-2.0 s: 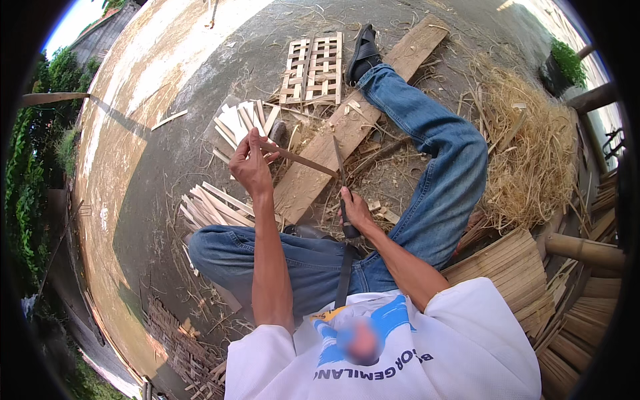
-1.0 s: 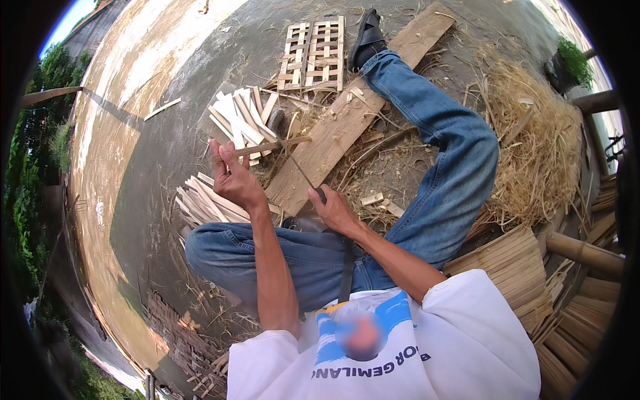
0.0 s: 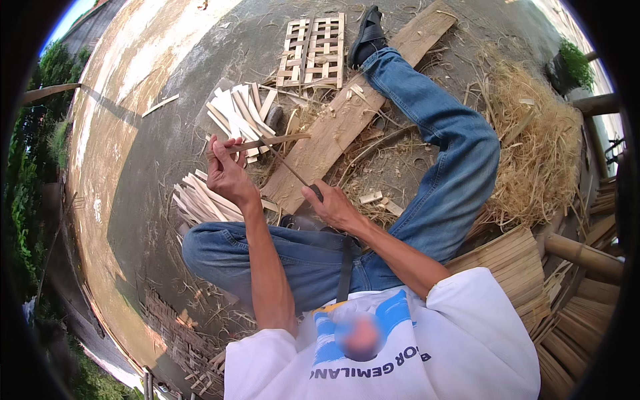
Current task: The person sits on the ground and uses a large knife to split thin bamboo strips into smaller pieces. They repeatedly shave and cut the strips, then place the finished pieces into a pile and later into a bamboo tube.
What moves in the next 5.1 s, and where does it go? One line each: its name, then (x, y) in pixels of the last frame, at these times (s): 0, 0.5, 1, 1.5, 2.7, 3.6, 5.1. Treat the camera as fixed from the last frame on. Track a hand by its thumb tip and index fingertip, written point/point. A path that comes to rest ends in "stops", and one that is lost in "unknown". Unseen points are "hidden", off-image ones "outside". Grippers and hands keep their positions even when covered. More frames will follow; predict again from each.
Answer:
large knife with black handle: (300, 179) (308, 173) (329, 169) (336, 155) (332, 160) (335, 167) (330, 135)
thin bamboo strip: (264, 142) (265, 141) (263, 141) (268, 143) (275, 148) (275, 150) (279, 133)
left hand: (216, 145)/(216, 136) (212, 146)/(213, 137) (214, 146)/(213, 137) (211, 148)/(213, 139) (227, 158)/(223, 148) (225, 159)/(221, 150) (236, 129)/(240, 136)
right hand: (311, 185)/(320, 194) (316, 185)/(326, 190) (327, 178)/(335, 189) (332, 167)/(337, 178) (328, 166)/(335, 182) (331, 176)/(338, 189) (319, 155)/(330, 160)

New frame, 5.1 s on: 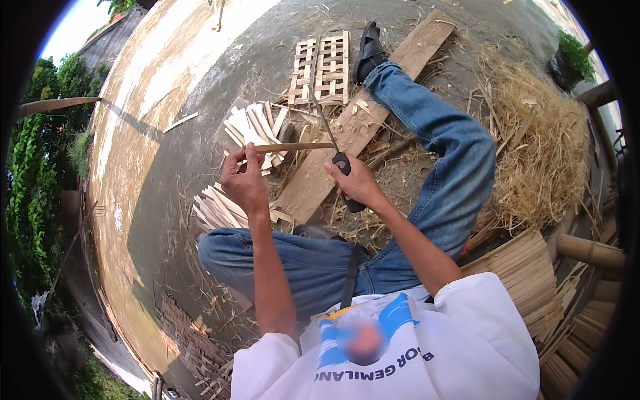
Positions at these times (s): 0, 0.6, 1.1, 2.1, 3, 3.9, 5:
large knife with black handle: (335, 148) (293, 192) (315, 194) (352, 176) (327, 127) (318, 150) (320, 156)
thin bamboo strip: (287, 147) (291, 162) (288, 163) (277, 160) (337, 158) (312, 152) (315, 155)
left hand: (248, 144)/(253, 150) (246, 172)/(269, 186) (240, 179)/(261, 187) (226, 182)/(247, 189) (334, 141)/(326, 122) (313, 155)/(309, 142) (318, 159)/(312, 144)
right hand: (325, 167)/(337, 171) (296, 193)/(306, 209) (311, 207)/(321, 217) (345, 185)/(351, 198) (329, 167)/(336, 152) (328, 167)/(314, 155) (333, 170)/(316, 158)

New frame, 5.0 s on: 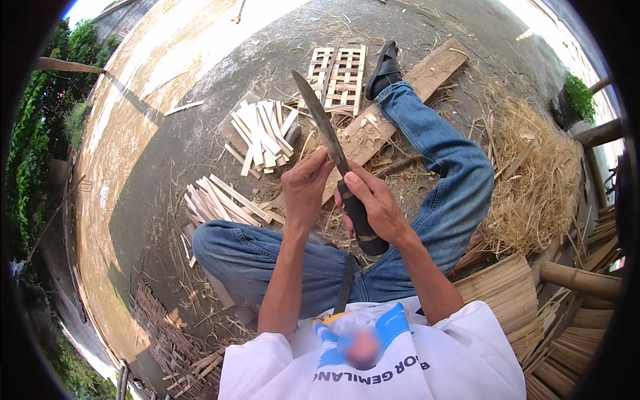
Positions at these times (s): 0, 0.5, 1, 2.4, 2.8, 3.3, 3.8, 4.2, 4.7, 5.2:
large knife with black handle: (338, 160) (338, 161) (340, 162) (325, 200) (314, 206) (313, 208) (333, 209) (351, 184) (330, 193) (331, 191)
thin bamboo strip: (328, 159) (330, 159) (330, 157) (269, 183) (272, 181) (270, 180) (268, 179) (280, 160) (277, 150) (272, 150)
left hand: (330, 163)/(326, 148) (331, 164)/(331, 147) (331, 162)/(329, 146) (227, 183)/(237, 195) (234, 180)/(244, 190) (230, 179)/(242, 190) (231, 180)/(243, 190) (243, 162)/(254, 170) (244, 148)/(246, 148) (241, 148)/(243, 149)
right hand: (351, 174)/(332, 162) (348, 176)/(335, 156) (347, 180)/(335, 157) (328, 206)/(331, 222) (314, 221)/(322, 230) (324, 220)/(332, 231) (333, 217)/(338, 232) (342, 200)/(350, 207) (327, 204)/(334, 207) (326, 200)/(331, 211)

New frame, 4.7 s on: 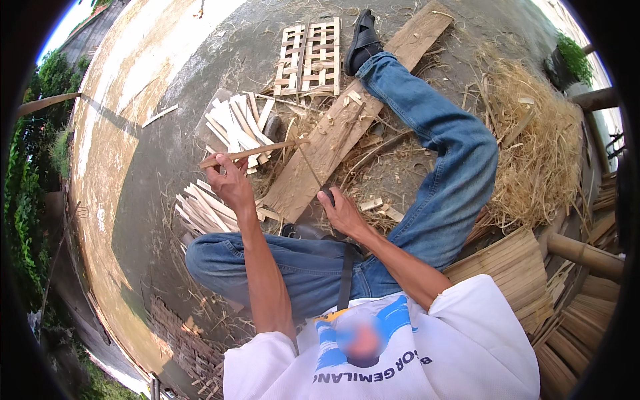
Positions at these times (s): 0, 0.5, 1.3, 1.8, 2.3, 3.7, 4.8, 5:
large knife with black handle: (319, 184) (319, 182) (310, 182) (317, 179) (330, 173) (358, 103) (351, 144) (358, 152)
thin bamboo strip: (254, 151) (249, 152) (250, 150) (251, 150) (253, 155) (303, 158) (127, 223) (205, 216)
left hand: (219, 156)/(221, 154) (216, 157)/(219, 156) (215, 152)/(222, 150) (219, 152)/(225, 149) (214, 155)/(222, 154) (303, 218)/(313, 225) (161, 246)/(167, 245) (219, 232)/(223, 231)
right hand: (317, 197)/(326, 198) (315, 194)/(323, 203) (321, 191)/(330, 198) (317, 188)/(326, 198) (326, 183)/(335, 192) (358, 129)/(366, 136) (353, 165)/(365, 170) (360, 171)/(374, 174)

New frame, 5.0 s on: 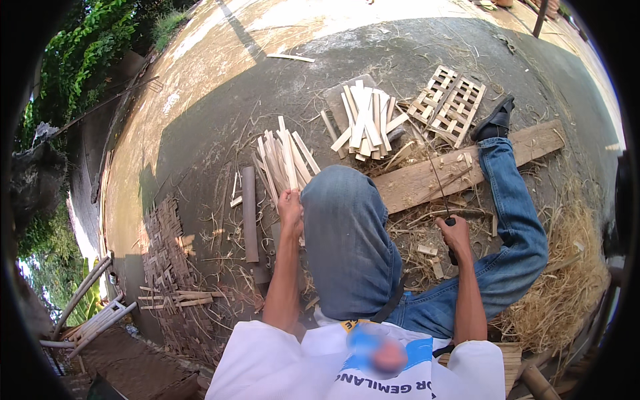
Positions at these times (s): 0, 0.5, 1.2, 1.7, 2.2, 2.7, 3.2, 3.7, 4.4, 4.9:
large knife with black handle: (445, 203) (447, 203) (437, 213) (426, 231) (422, 234) (424, 234) (432, 229) (424, 236) (436, 239) (444, 246)
left hand: (292, 186)/(294, 188) (303, 200)/(297, 197) (287, 111)/(293, 110) (387, 123)/(344, 99) (377, 136)/(345, 101) (377, 128)/(340, 104) (393, 114)/(378, 103) (368, 153)/(365, 136) (407, 138)/(403, 124) (423, 141)/(422, 125)
right hand: (438, 219)/(445, 228) (438, 220)/(446, 231) (424, 219)/(420, 226) (418, 227)/(416, 234) (414, 230)/(412, 236) (415, 230)/(413, 236) (429, 224)/(422, 232) (417, 229)/(410, 238) (422, 241)/(415, 246) (427, 250)/(422, 256)

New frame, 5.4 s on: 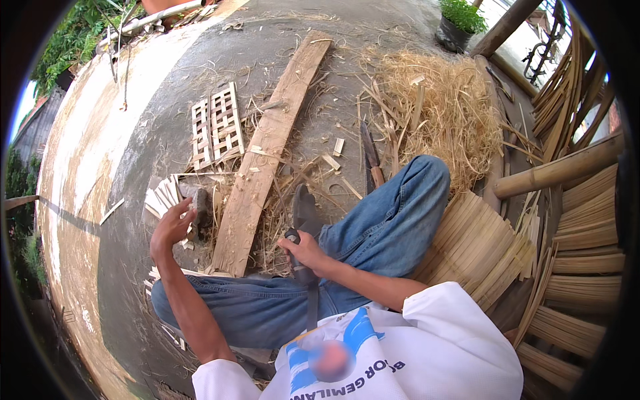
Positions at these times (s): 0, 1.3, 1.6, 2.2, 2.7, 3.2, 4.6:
large knife with black handle: (294, 230) (363, 140) (349, 146) (360, 153) (339, 157) (374, 134) (374, 134)
left hand: (196, 210)/(191, 198) (222, 222)/(217, 205) (221, 222)/(216, 207) (223, 220)/(219, 203) (229, 212)/(226, 197) (236, 201)/(234, 188) (234, 209)/(231, 193)
right hand: (278, 239)/(284, 243) (365, 137)/(362, 143) (343, 142)/(342, 150) (356, 148)/(349, 159) (326, 175)/(346, 173) (364, 143)/(367, 139) (503, 227)/(506, 227)

